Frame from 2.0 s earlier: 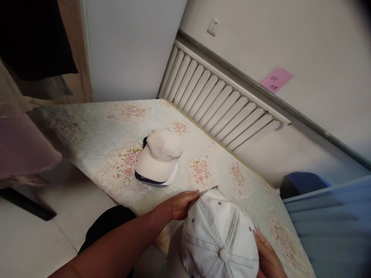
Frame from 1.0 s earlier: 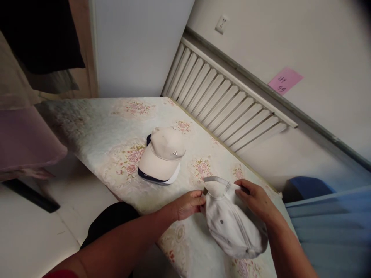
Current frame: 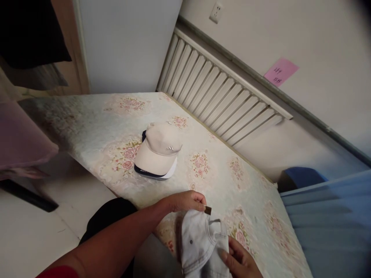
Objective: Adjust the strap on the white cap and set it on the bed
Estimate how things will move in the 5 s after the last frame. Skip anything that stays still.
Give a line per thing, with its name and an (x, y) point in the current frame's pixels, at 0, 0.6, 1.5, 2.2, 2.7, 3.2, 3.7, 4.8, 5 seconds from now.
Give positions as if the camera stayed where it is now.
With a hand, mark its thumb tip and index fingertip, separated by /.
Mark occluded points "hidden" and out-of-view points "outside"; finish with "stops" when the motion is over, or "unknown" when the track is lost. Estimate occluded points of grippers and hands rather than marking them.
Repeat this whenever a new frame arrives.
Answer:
white baseball cap with dark logo: (203, 246) (198, 243) (205, 242) (198, 243) (197, 242) (195, 242) (194, 240) (206, 268) (212, 274)
left hand: (207, 211)/(203, 211) (206, 212)/(203, 212) (207, 205)/(203, 210) (206, 203)/(202, 206) (205, 203)/(202, 206) (206, 205)/(202, 208) (204, 204)/(204, 205) (219, 239)/(217, 233) (221, 246)/(219, 242)
right hand: (224, 247)/(214, 235) (216, 219)/(212, 210) (220, 209)/(223, 225) (217, 213)/(216, 226) (216, 213)/(215, 226) (214, 213)/(214, 226) (212, 211)/(213, 223) (219, 233)/(217, 238) (221, 242)/(220, 246)

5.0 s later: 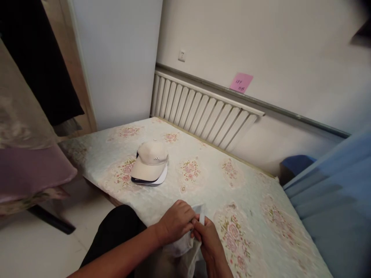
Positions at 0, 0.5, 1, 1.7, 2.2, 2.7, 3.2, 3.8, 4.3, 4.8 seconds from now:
white baseball cap with dark logo: (185, 244) (190, 247) (216, 262) (204, 231) (198, 227) (194, 232) (192, 237) stops
left hand: (194, 225)/(194, 222) (194, 224)/(190, 225) (206, 231)/(200, 231) (198, 215)/(192, 216) (193, 224)/(189, 225) (192, 220)/(191, 224) (193, 227)/(192, 229) (193, 234)/(193, 229) (189, 235)/(191, 230) (184, 234)/(187, 233)
right hand: (191, 219)/(193, 224) (202, 228)/(200, 232) (231, 227)/(225, 229) (216, 223)/(213, 226) (206, 223)/(204, 225) (203, 225)/(201, 227) (200, 227)/(198, 229) (195, 227)/(193, 227) (194, 230)/(191, 228) (203, 223)/(197, 218)

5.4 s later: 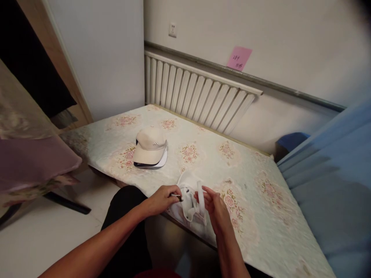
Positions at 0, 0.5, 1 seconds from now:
white baseball cap with dark logo: (190, 202) (185, 197) (206, 209)
left hand: (178, 199)/(181, 199) (173, 183)/(172, 182) (177, 186)/(187, 197)
right hand: (214, 192)/(203, 189) (199, 204)/(195, 204) (223, 179)/(220, 175)

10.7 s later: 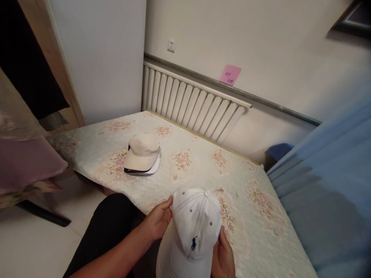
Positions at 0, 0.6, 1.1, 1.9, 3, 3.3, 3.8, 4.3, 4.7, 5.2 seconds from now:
white baseball cap with dark logo: (192, 232) (205, 208) (201, 187) (189, 219) (189, 219) (187, 219) (187, 219) (188, 222) (192, 222) (193, 221)
left hand: (175, 196)/(188, 202) (184, 182)/(191, 180) (185, 178)/(186, 177) (186, 216)/(190, 213) (179, 211)/(180, 212) (174, 212)/(176, 212) (174, 215)/(176, 215) (177, 217)/(178, 219) stops
right hand: (220, 224)/(210, 216) (230, 203)/(227, 195) (221, 190)/(222, 188) (196, 217)/(191, 214) (200, 216)/(201, 218) (201, 218)/(201, 222) (195, 205)/(193, 201) (197, 200)/(195, 201) (195, 195)/(196, 197) (196, 195)/(196, 195)

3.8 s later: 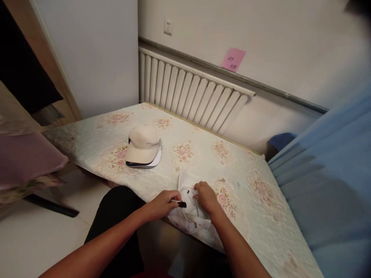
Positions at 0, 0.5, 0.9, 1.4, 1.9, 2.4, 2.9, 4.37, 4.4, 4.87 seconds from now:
white baseball cap with dark logo: (190, 208) (191, 211) (195, 211) (196, 210) (197, 210) (192, 209) (190, 207) (189, 219) stops
left hand: (177, 205)/(180, 205) (181, 207)/(182, 209) (182, 207)/(182, 208) (183, 207)/(184, 208) (185, 206)/(184, 207) (181, 207)/(181, 208) (181, 191)/(177, 194) (180, 195)/(188, 182) (180, 195)/(188, 182) (182, 190)/(186, 178)
right hand: (197, 195)/(195, 191) (199, 190)/(197, 191) (197, 186)/(198, 187) (198, 185)/(198, 185) (198, 187)/(199, 189) (200, 198)/(196, 195) (202, 197)/(202, 198) (202, 193)/(202, 191) (202, 193)/(202, 191) (209, 189)/(205, 188)

